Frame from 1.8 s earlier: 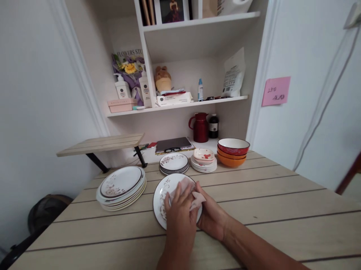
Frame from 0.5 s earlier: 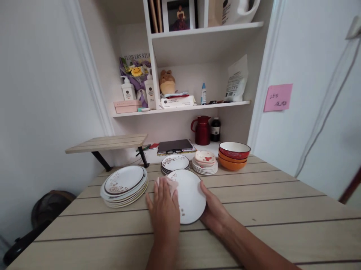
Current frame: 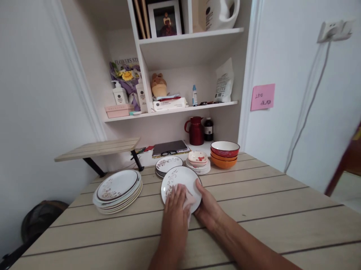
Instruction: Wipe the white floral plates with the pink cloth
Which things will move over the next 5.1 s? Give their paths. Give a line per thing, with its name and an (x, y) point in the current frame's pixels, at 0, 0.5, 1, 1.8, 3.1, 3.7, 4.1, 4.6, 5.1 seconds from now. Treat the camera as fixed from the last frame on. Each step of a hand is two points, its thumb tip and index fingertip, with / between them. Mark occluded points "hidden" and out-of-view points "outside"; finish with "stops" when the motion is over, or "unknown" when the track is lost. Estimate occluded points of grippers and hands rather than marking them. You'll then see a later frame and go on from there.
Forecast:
white floral plate with dark rim: (182, 191) (184, 200) (188, 203) (193, 187) (190, 192) (179, 184) (190, 191) (183, 194) (182, 186)
pink cloth: (187, 200) (168, 192) (158, 204) hidden (178, 222) (178, 222) (179, 222) (167, 224) (181, 225)
left hand: (186, 204)/(185, 188) (163, 199)/(160, 184) (158, 190)/(169, 185) unknown
right hand: (194, 180)/(181, 183) (190, 187)/(186, 191) (192, 189)/(187, 191) (198, 184)/(197, 180) (198, 179)/(193, 174) (193, 181)/(185, 175) (206, 186)/(197, 165) (191, 182)/(188, 177) (192, 180)/(187, 176)

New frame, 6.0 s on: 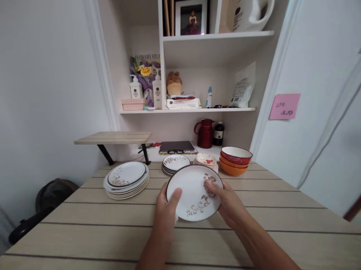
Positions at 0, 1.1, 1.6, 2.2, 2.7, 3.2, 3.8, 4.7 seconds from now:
white floral plate with dark rim: (195, 193) (185, 187) (197, 201) (196, 201) (195, 202) (197, 200) (194, 206) (194, 204)
pink cloth: (177, 218) (176, 217) (168, 184) (192, 196) (199, 197) (191, 193) (195, 195) (190, 197)
left hand: (182, 187)/(176, 180) (179, 188)/(177, 185) (169, 185)/(163, 178) (187, 195)/(180, 176) (197, 214)/(207, 201) (192, 203)/(192, 192) (193, 204)/(194, 193) (184, 200)/(187, 192)
right hand: (207, 181)/(202, 178) (196, 182)/(186, 181) (206, 195)/(199, 195) (208, 191)/(197, 191) (210, 188)/(195, 191) stops

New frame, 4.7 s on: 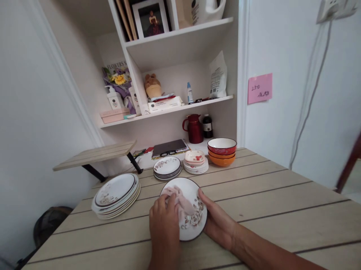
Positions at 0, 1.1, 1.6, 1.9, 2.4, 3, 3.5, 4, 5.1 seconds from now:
white floral plate with dark rim: (183, 208) (181, 214) (184, 206) (182, 213) (181, 211) (182, 209) (184, 207) (181, 213) (184, 217)
pink cloth: (179, 202) (188, 206) (189, 209) (186, 202) (187, 206) (193, 209) (180, 205) (176, 199) (183, 197)
left hand: (174, 207)/(176, 196) (186, 210)/(190, 195) (188, 217)/(192, 203) (182, 207)/(181, 192) (187, 215)/(189, 198) (189, 216)/(189, 200) (178, 210)/(174, 201) (182, 208)/(180, 189) (171, 198)/(169, 190)

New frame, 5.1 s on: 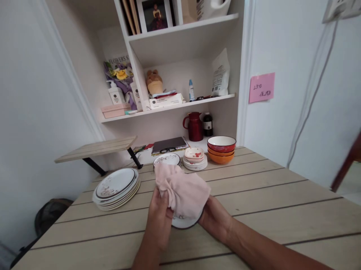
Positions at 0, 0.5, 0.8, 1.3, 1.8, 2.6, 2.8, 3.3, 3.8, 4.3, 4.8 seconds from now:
white floral plate with dark rim: (182, 210) (184, 200) (183, 199) (182, 201) (186, 200) (186, 198) (182, 203) (184, 199) (185, 200) (183, 203) (181, 205)
pink cloth: (182, 191) (183, 193) (184, 193) (190, 191) (175, 192) (178, 196) (191, 194) (192, 200) (183, 199) (178, 191) (183, 191)
left hand: (170, 191)/(169, 184) (179, 205)/(182, 193) (175, 198)/(174, 182) (186, 207)/(192, 197) (179, 202)/(178, 197) (183, 206)/(183, 201) (192, 210)/(196, 195) (193, 211)/(195, 202) (186, 207)/(187, 201) (183, 203)/(183, 190) (186, 205)/(185, 189)

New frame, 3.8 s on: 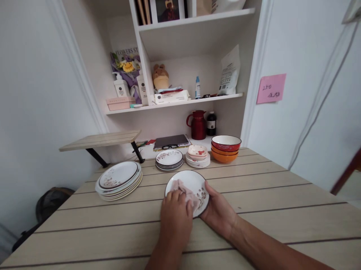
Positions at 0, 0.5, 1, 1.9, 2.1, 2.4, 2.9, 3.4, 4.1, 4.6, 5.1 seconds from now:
white floral plate with dark rim: (187, 195) (185, 197) (183, 199) (182, 200) (186, 196) (186, 193) (190, 193) (187, 199) (187, 202) (187, 202) (187, 197)
pink cloth: (186, 194) (181, 186) (185, 186) (189, 190) (176, 184) (201, 199) (187, 191) (179, 185) (179, 188) (193, 193) (184, 189)
left hand: (188, 202)/(189, 196) (185, 198)/(185, 185) (188, 200)/(188, 184) (184, 200)/(193, 186) (176, 195)/(180, 186) (195, 208)/(205, 199) (184, 200)/(188, 191) (182, 197)/(180, 181) (184, 197)/(176, 179) (199, 205)/(196, 185) (188, 202)/(183, 184)

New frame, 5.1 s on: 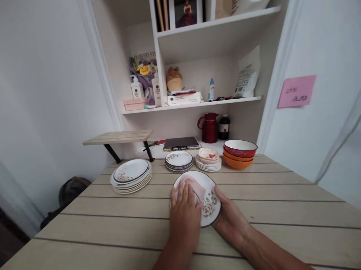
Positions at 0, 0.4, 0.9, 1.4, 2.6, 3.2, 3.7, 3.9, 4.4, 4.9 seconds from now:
white floral plate with dark rim: (196, 199) (192, 204) (193, 200) (201, 190) (200, 197) (198, 198) (197, 198) (199, 195) (194, 206) (197, 193)
pink cloth: (193, 190) (194, 188) (202, 193) (205, 194) (191, 192) (194, 192) (204, 200) (203, 196) (201, 196) (211, 206)
left hand: (196, 203)/(192, 185) (193, 197)/(194, 180) (203, 207)/(205, 188) (205, 206)/(210, 196) (172, 184)/(174, 179) (194, 202)/(190, 186) (191, 212)/(204, 190) (200, 204)/(201, 186) (198, 203)/(204, 191) (202, 212)/(209, 206)
right hand: (210, 187)/(196, 185) (208, 187)/(192, 186) (210, 185)/(194, 186) (217, 181)/(202, 180) (213, 186)/(201, 185) (211, 186)/(199, 186) (212, 185)/(198, 185) (214, 183)/(198, 183) (210, 185)/(194, 187) (213, 183)/(198, 186)

